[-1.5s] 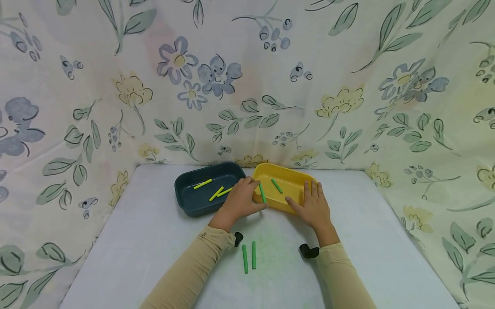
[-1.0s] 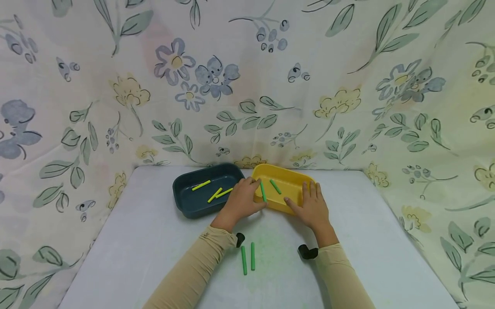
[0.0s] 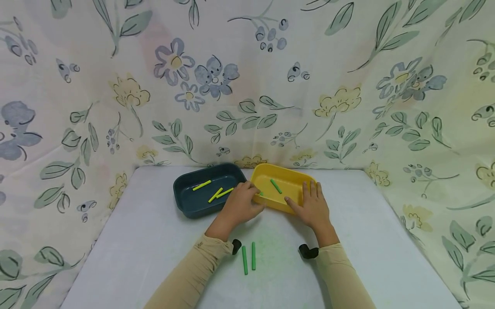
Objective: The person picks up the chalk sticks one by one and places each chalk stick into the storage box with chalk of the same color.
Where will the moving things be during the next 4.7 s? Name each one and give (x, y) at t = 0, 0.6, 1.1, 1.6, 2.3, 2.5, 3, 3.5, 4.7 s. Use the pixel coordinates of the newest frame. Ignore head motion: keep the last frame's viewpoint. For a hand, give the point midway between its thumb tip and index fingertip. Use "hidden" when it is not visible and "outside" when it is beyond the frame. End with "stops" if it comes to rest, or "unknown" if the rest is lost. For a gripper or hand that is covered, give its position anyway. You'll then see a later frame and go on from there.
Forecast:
green chalk stick: (254, 256) (254, 256) (254, 256) (254, 256) (254, 256) (254, 256) (253, 256) (253, 256) (251, 245)
left hand: (263, 200) (260, 209) (255, 223) (252, 236) (254, 249) (255, 254) (256, 258) (256, 258) (253, 247)

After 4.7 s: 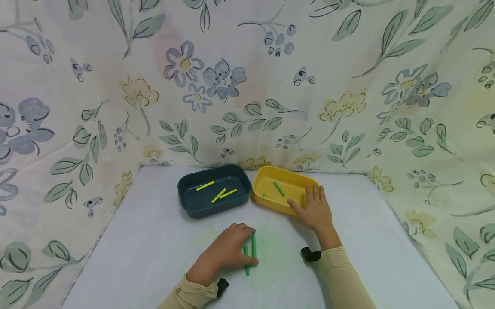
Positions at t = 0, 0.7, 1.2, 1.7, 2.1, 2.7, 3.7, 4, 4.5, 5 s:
green chalk stick: (254, 245) (256, 240) (256, 237) (258, 236) (259, 233) (263, 228) (268, 221) (268, 217) (267, 207) (268, 202)
left hand: (256, 248) (260, 241) (259, 239) (261, 237) (262, 234) (265, 230) (271, 222) (272, 217) (270, 207) (270, 208)

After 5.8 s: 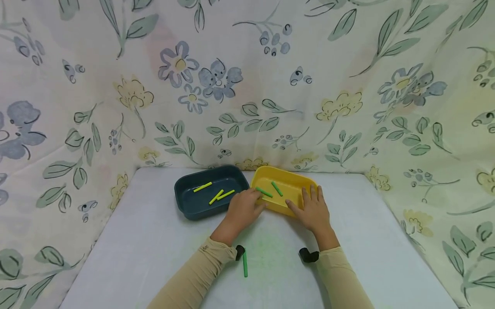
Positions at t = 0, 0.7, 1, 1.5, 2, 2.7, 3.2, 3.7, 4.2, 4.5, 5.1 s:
green chalk stick: (245, 263) (245, 263) (245, 263) (245, 263) (245, 263) (245, 263) (245, 263) (245, 262) (245, 262) (247, 258) (246, 248)
left hand: (265, 203) (260, 215) (259, 220) (253, 231) (248, 242) (247, 254) (248, 260) (249, 265) (247, 266) (248, 261) (248, 249)

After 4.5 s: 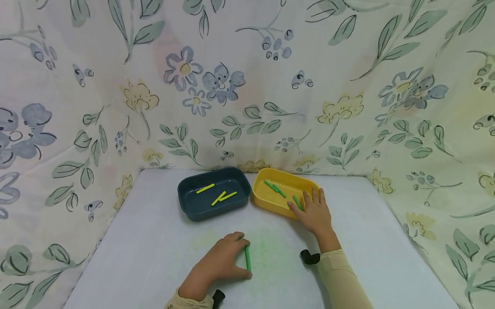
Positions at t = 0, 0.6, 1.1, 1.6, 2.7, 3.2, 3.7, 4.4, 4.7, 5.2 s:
green chalk stick: (248, 258) (248, 249) (249, 239) (255, 230) (259, 226) (261, 221) (261, 215) (264, 207) stops
left hand: (250, 262) (250, 249) (251, 240) (256, 230) (261, 225) (263, 221) (263, 215) (266, 207) stops

